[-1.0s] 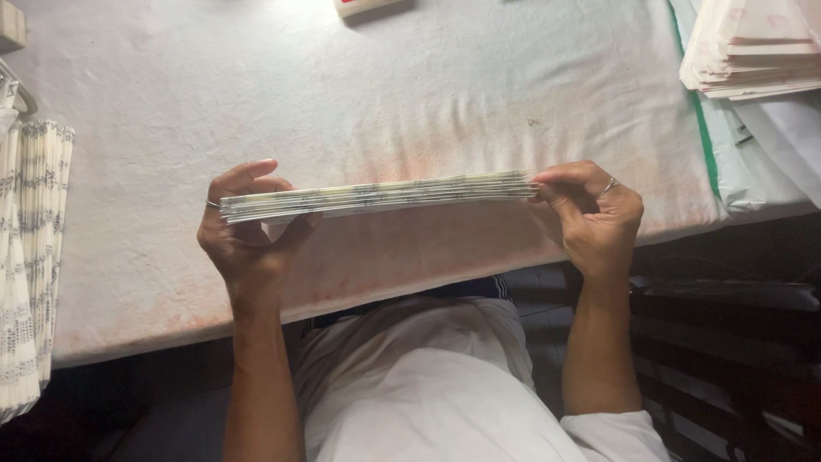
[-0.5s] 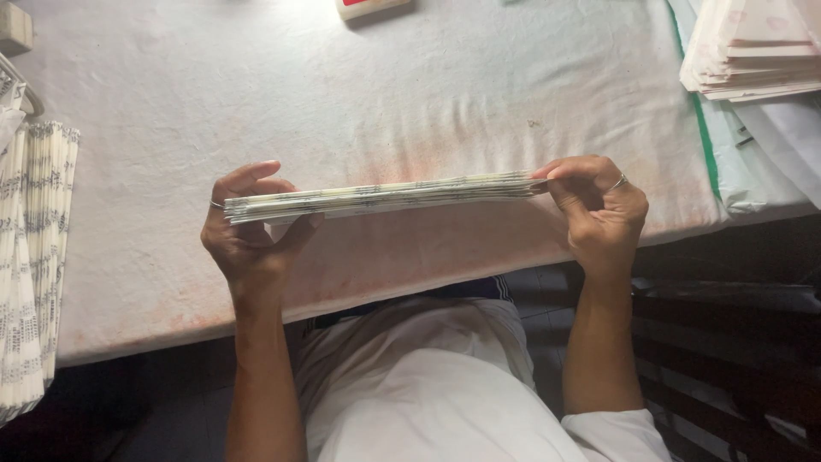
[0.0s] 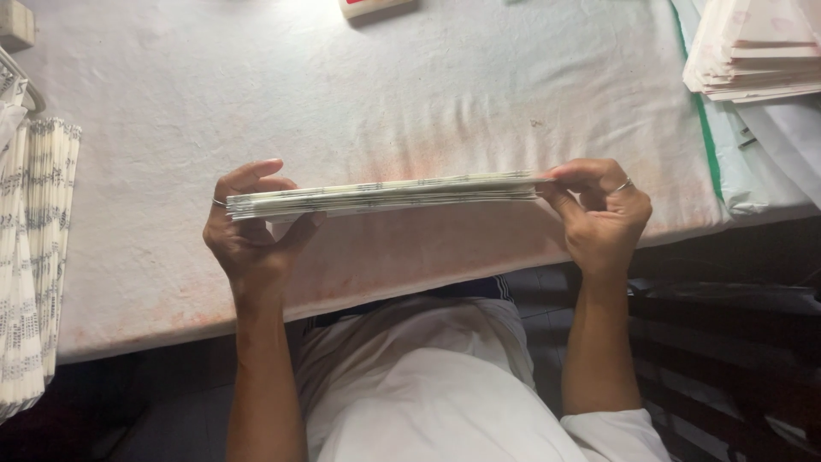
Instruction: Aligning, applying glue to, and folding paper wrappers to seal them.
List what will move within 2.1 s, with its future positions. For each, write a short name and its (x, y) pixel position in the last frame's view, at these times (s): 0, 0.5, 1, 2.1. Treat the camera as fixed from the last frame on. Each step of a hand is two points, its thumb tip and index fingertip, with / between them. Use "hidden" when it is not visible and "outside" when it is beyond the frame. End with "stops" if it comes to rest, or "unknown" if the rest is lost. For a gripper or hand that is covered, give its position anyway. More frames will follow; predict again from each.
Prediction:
right hand: (534, 178)/(552, 174) (529, 178)/(536, 180) (534, 183)/(539, 188) (512, 197)/(511, 164)

